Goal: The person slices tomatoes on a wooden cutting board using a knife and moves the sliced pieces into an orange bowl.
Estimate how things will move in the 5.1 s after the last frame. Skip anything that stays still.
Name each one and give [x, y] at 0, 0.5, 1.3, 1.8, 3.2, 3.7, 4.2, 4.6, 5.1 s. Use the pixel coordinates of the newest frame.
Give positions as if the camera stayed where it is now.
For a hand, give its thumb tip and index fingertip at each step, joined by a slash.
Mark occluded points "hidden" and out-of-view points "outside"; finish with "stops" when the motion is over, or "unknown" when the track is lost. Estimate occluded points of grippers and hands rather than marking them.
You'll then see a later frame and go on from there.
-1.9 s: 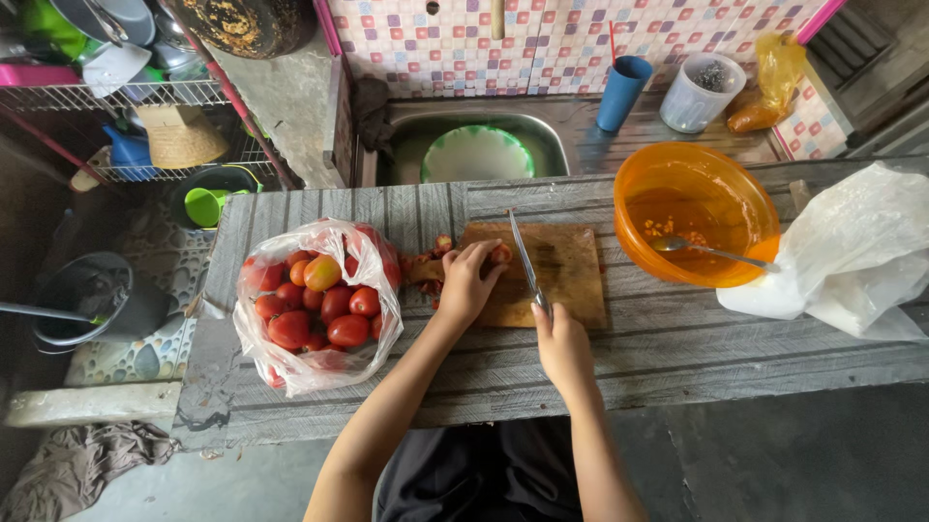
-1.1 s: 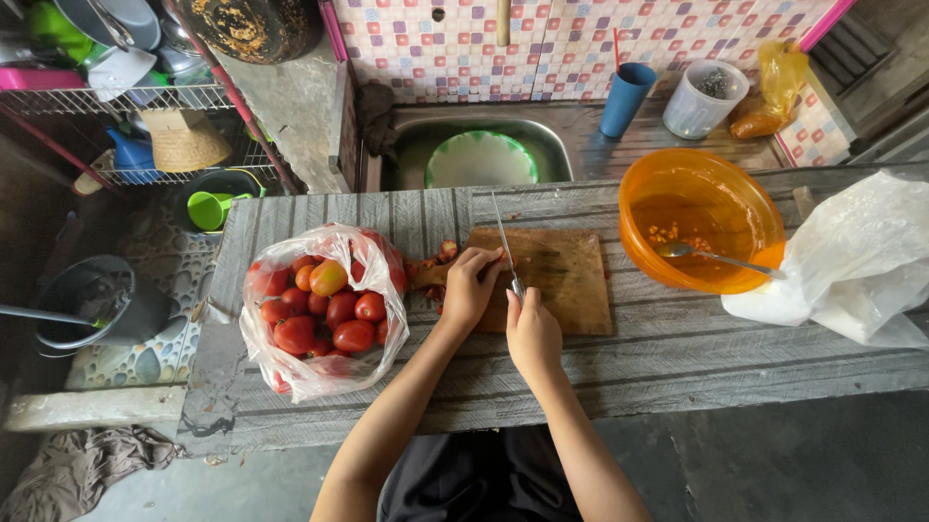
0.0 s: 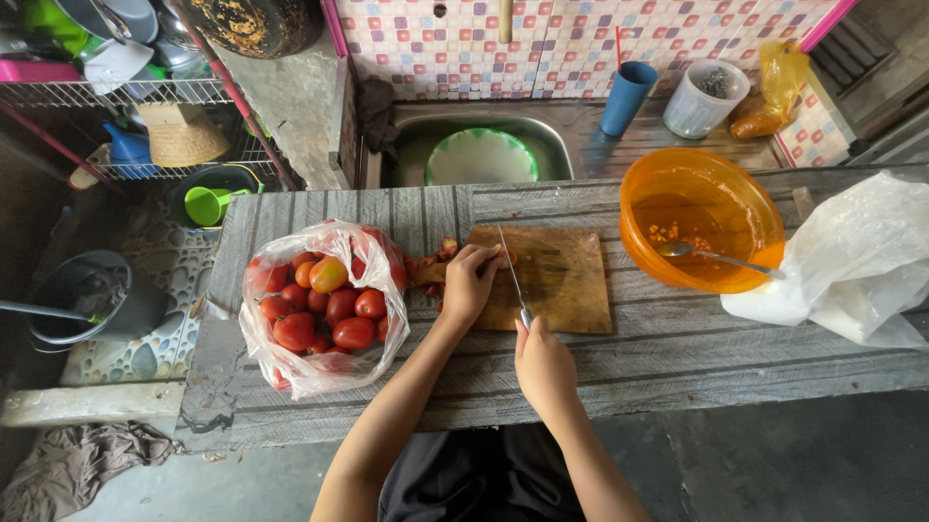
kitchen knife: [517, 283] [519, 284] [509, 265] [517, 289] [521, 284] [538, 286] [555, 247] [560, 253] [560, 271]
tomato wedge: [499, 257] [497, 256] [500, 258] [502, 256] [511, 255] stops
left hand: [500, 258]/[497, 245] [498, 257]/[496, 245] [497, 259]/[496, 247] [495, 260]/[494, 249] [492, 262]/[494, 243] [499, 269]/[483, 242] [502, 266]/[491, 244] [520, 262]/[507, 249] [512, 266]/[508, 253]
right hand: [518, 321]/[531, 336] [524, 325]/[536, 340] [507, 287]/[521, 301] [519, 327]/[530, 344] [528, 316]/[538, 346] [552, 315]/[553, 341] [561, 276]/[560, 298] [566, 276]/[560, 297] [567, 297]/[558, 303]

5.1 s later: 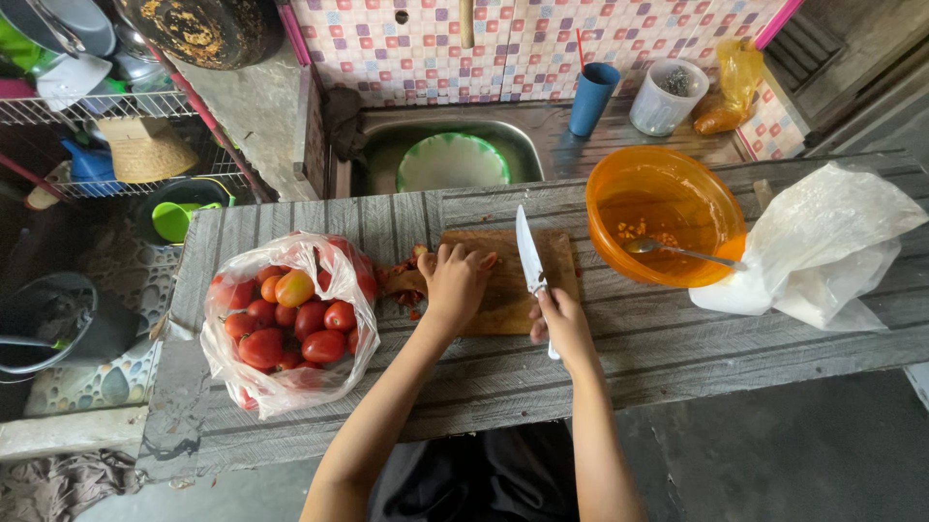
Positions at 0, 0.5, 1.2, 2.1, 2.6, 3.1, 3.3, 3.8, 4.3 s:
kitchen knife: [534, 273] [532, 291] [532, 305] [539, 304] [539, 300] [542, 293] [537, 292] [526, 288] [525, 289]
right hand: [542, 297]/[534, 303] [549, 318]/[544, 292] [557, 324]/[544, 301] [563, 316]/[548, 295] [562, 314]/[549, 290] [566, 307]/[551, 285] [559, 305]/[545, 283] [547, 304]/[534, 281] [546, 305]/[534, 283]

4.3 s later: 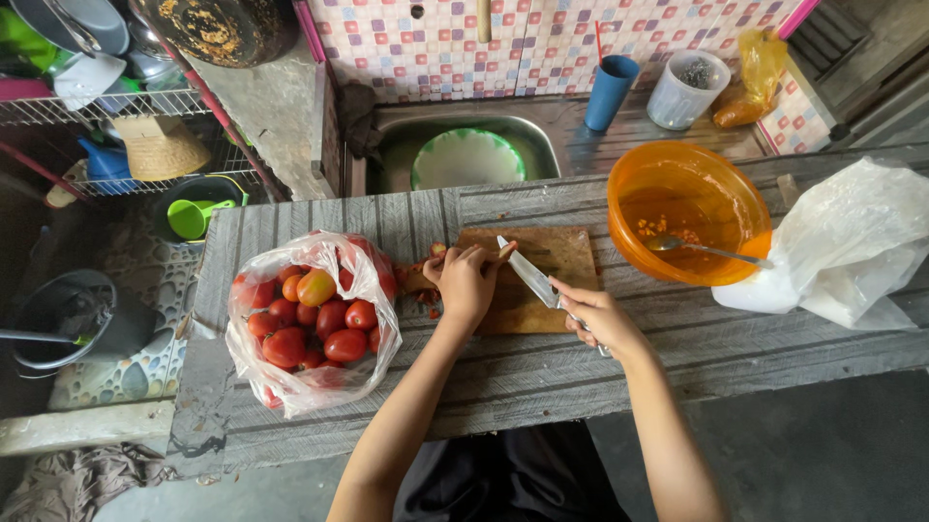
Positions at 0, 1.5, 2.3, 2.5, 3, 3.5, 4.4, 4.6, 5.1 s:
kitchen knife: [543, 287] [524, 285] [519, 285] [513, 280] [511, 276] [518, 294] [539, 296] stops
right hand: [565, 302]/[552, 280] [540, 308]/[532, 284] [536, 312]/[531, 285] [527, 317]/[525, 288] [520, 313]/[515, 277] [530, 327]/[529, 292] [553, 322]/[551, 292] [554, 326]/[551, 295] [560, 331]/[554, 298]

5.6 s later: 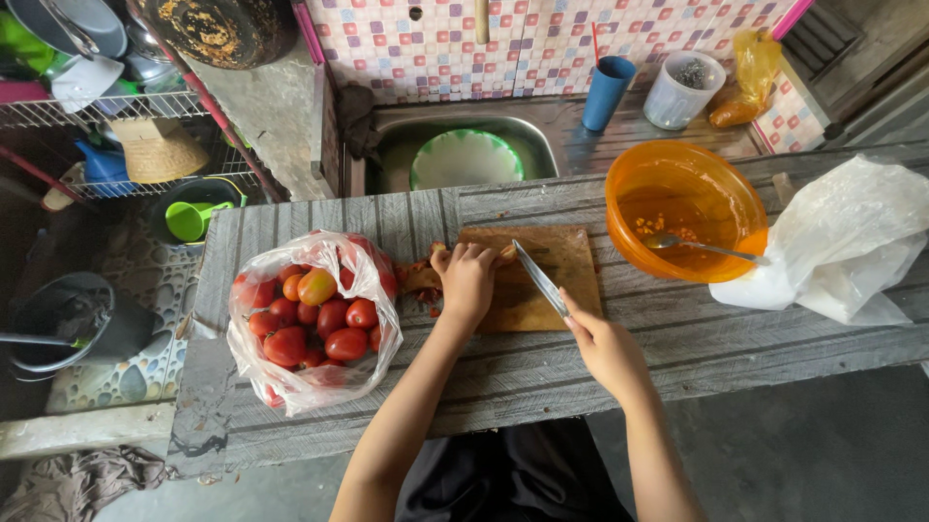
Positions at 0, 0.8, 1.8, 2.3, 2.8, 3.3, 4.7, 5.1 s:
kitchen knife: [549, 290] [550, 290] [529, 287] [521, 288] [510, 275] [541, 298] [549, 292] [537, 279]
tomato wedge: [505, 254] [508, 249] [503, 245] [497, 247] [487, 242] [492, 240] [492, 231] [492, 231]
left hand: [495, 260]/[495, 258] [498, 258]/[501, 252] [490, 265]/[490, 261] [484, 264]/[480, 248] [479, 256]/[476, 238] [487, 263]/[482, 238] [506, 273]/[498, 255] [511, 277]/[505, 257]
right hand: [567, 324]/[559, 293] [569, 317]/[559, 287] [546, 301]/[536, 279] [538, 320]/[534, 291] [529, 316]/[521, 283] [558, 323]/[553, 295] [559, 319]/[566, 299] [545, 320]/[549, 291]

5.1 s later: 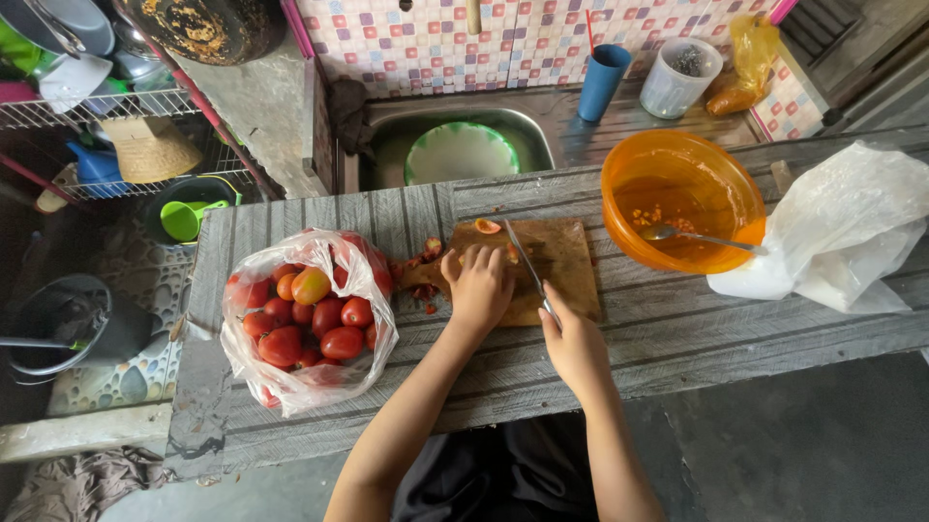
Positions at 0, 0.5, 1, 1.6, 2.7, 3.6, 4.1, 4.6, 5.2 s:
kitchen knife: [533, 274] [532, 272] [526, 261] [524, 259] [523, 257] [521, 261] [538, 289] [566, 277] [562, 282]
right hand: [541, 315]/[546, 286] [540, 310]/[546, 283] [532, 300]/[536, 266] [528, 300]/[530, 267] [528, 288]/[531, 262] [525, 291]/[528, 260] [550, 322]/[549, 291] [569, 313]/[583, 285] [566, 321]/[572, 287]

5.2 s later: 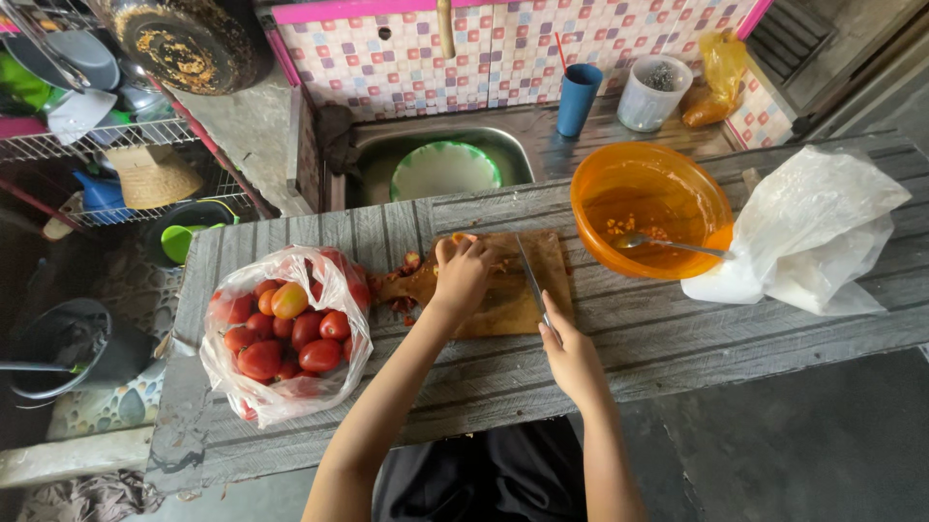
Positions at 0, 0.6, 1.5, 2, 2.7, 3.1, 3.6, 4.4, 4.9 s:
kitchen knife: [534, 287] [517, 292] [506, 276] [521, 278] [503, 268] [521, 281] [508, 262] [519, 268] [509, 270]
right hand: [539, 324]/[544, 292] [519, 321]/[531, 308] [513, 300]/[527, 313] [528, 305]/[542, 322] [512, 296]/[528, 309] [531, 308]/[546, 322] [518, 291]/[534, 305] [525, 294]/[539, 311] [520, 299]/[536, 314]

